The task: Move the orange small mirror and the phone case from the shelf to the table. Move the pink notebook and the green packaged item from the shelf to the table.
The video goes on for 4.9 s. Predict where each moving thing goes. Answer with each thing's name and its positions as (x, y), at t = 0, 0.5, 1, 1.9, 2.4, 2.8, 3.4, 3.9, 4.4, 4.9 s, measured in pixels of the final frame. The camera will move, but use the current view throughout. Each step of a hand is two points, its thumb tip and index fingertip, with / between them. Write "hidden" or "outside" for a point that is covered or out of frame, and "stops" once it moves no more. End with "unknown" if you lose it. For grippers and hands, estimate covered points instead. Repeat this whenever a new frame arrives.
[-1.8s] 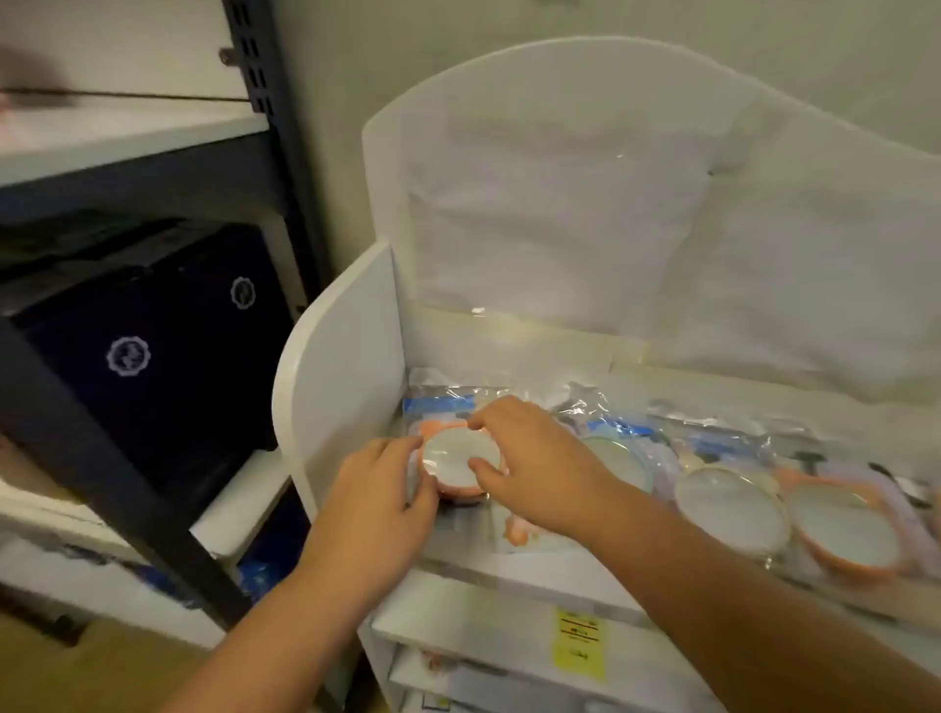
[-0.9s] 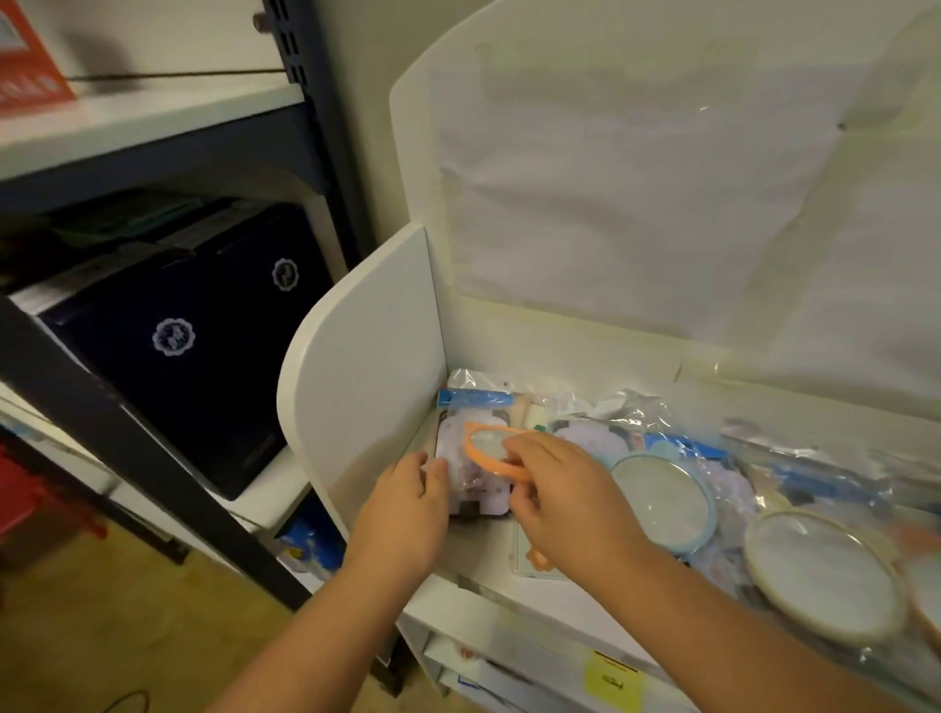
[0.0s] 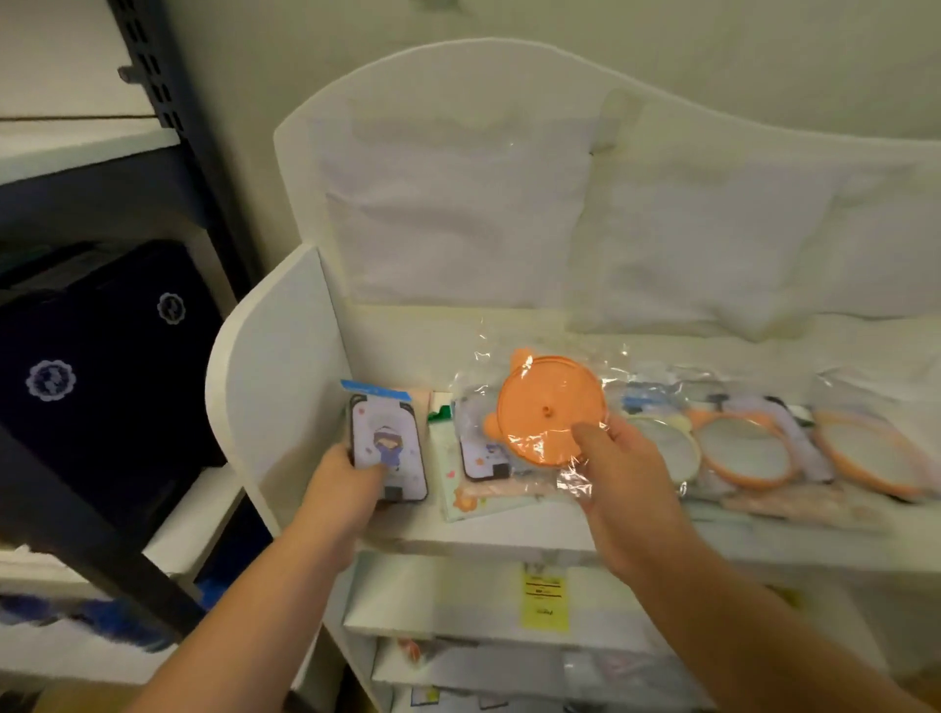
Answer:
orange small mirror in plastic bag: (548, 410) (844, 508) hidden outside outside outside outside outside outside hidden
cartoon phone case: (387, 447) (604, 476) outside outside outside outside outside outside stops
left hand: (389, 459)/(394, 454) (566, 503)/(576, 467) outside outside outside outside outside outside outside outside
right hand: (574, 430)/(559, 411) (891, 554)/(860, 508) unknown

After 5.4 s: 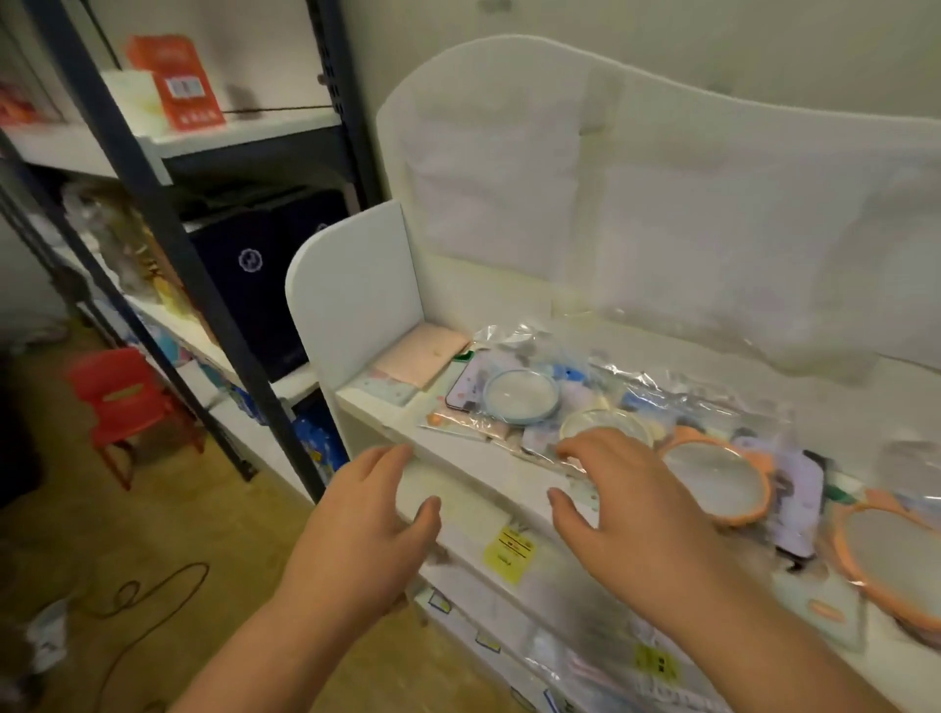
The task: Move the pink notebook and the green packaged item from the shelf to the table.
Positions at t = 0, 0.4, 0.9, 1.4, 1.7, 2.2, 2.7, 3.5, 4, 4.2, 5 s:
pink quilted notebook: (419, 354) (419, 354) (425, 352) (427, 349) (412, 336) (375, 317) (409, 305) outside hidden hidden hidden
green packaged item: (382, 388) (382, 388) (382, 388) (382, 388) (382, 388) (357, 398) (479, 324) hidden hidden hidden hidden
left hand: (441, 485)/(412, 422) (423, 383)/(396, 344) (421, 374)/(391, 341) (409, 351)/(397, 343) (377, 329)/(384, 322) (332, 310)/(350, 301) (361, 298)/(375, 280) outside unknown
right hand: (551, 491)/(546, 449) (498, 404)/(499, 374) (451, 411)/(460, 386) (420, 393)/(431, 371) (401, 389)/(421, 379) (359, 431)/(373, 406) (470, 336)/(469, 331) unknown

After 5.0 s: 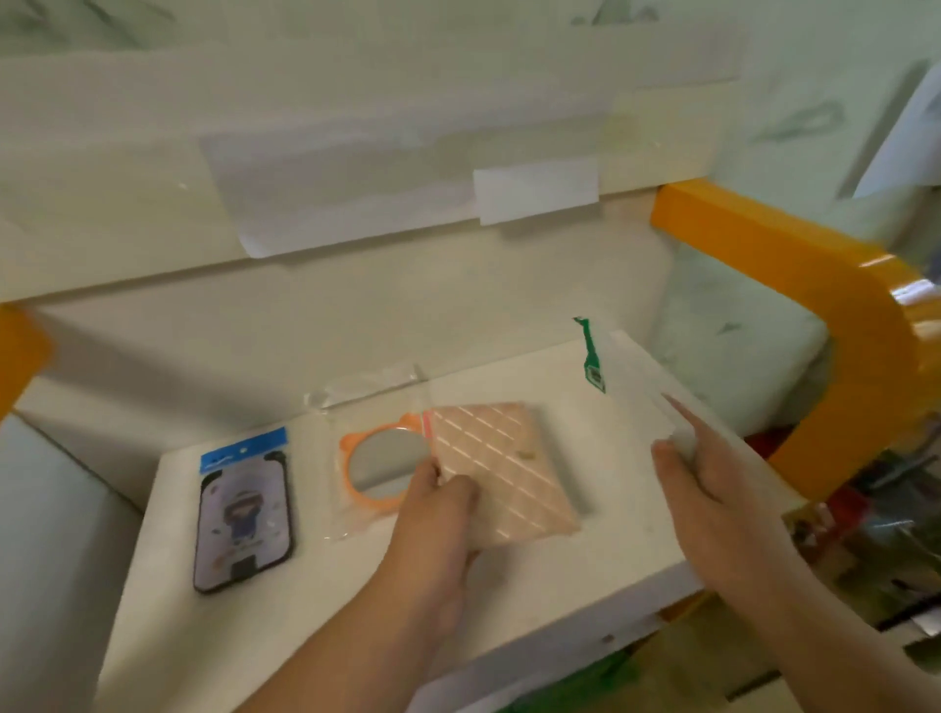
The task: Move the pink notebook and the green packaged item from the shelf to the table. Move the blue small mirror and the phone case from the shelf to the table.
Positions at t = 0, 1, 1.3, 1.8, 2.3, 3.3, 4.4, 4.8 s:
pink quilted notebook: (497, 473) (525, 424) (525, 415) stops
left hand: (473, 491)/(484, 457) (515, 431)/(517, 420) (516, 434)/(494, 402) (346, 512)/(326, 452) outside outside outside outside
right hand: (658, 432)/(628, 411) (640, 438)/(617, 381) (621, 426)/(600, 389) (450, 442)/(431, 413) outside outside outside outside

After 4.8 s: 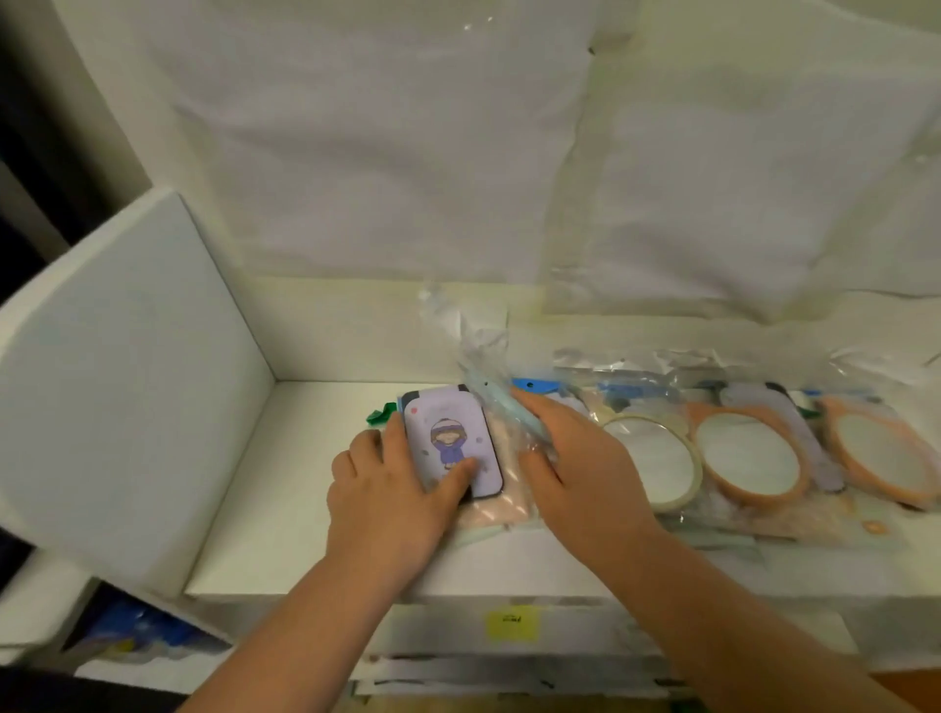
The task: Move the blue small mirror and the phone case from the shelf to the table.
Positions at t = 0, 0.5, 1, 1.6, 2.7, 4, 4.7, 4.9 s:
blue small mirror in plastic bag: (507, 407) (566, 407) (758, 451) outside outside outside outside outside
cartoon phone case: (448, 441) (402, 444) (483, 424) outside outside outside outside outside
left hand: (467, 455)/(393, 410) (411, 467)/(358, 419) (478, 448)/(485, 424) outside outside outside outside outside
right hand: (524, 435)/(509, 387) (586, 429)/(572, 446) (783, 467)/(768, 435) outside outside outside outside outside

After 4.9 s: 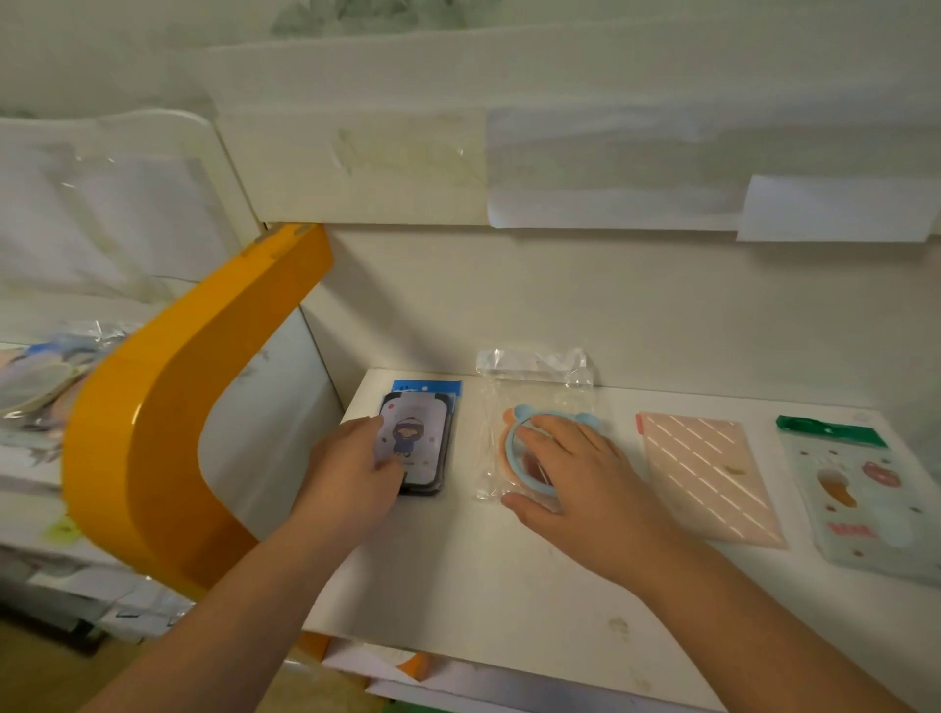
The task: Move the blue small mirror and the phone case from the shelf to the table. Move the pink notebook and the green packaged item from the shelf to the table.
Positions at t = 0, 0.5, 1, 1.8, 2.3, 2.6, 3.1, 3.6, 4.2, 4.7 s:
left hand: (381, 458)/(391, 440) (348, 416)/(346, 347) outside outside outside outside outside outside outside outside
right hand: (503, 494)/(513, 436) (429, 432)/(437, 369) outside outside outside outside outside outside outside outside

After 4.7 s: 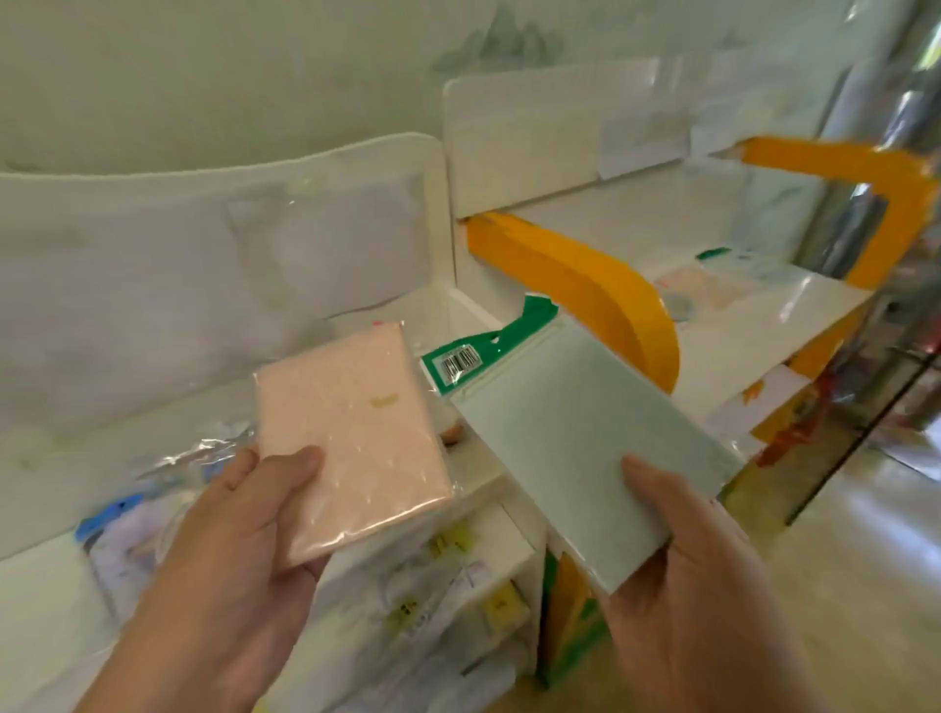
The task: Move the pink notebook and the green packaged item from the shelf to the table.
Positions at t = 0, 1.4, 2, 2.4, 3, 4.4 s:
pink quilted notebook: (353, 441) (782, 316) (737, 259) (720, 273) (752, 255) hidden
green packaged item: (581, 441) (910, 274) (811, 213) (754, 262) (776, 235) hidden
left hand: (321, 453)/(318, 427) (776, 324)/(768, 308) (742, 265)/(727, 254) (720, 280)/(701, 276) (755, 257)/(734, 253) (642, 627)/(561, 591)
right hand: (619, 448)/(625, 415) (933, 277)/outside (826, 232)/(813, 212) (771, 299)/(750, 270) (770, 252)/(751, 244) (699, 495)/(644, 468)

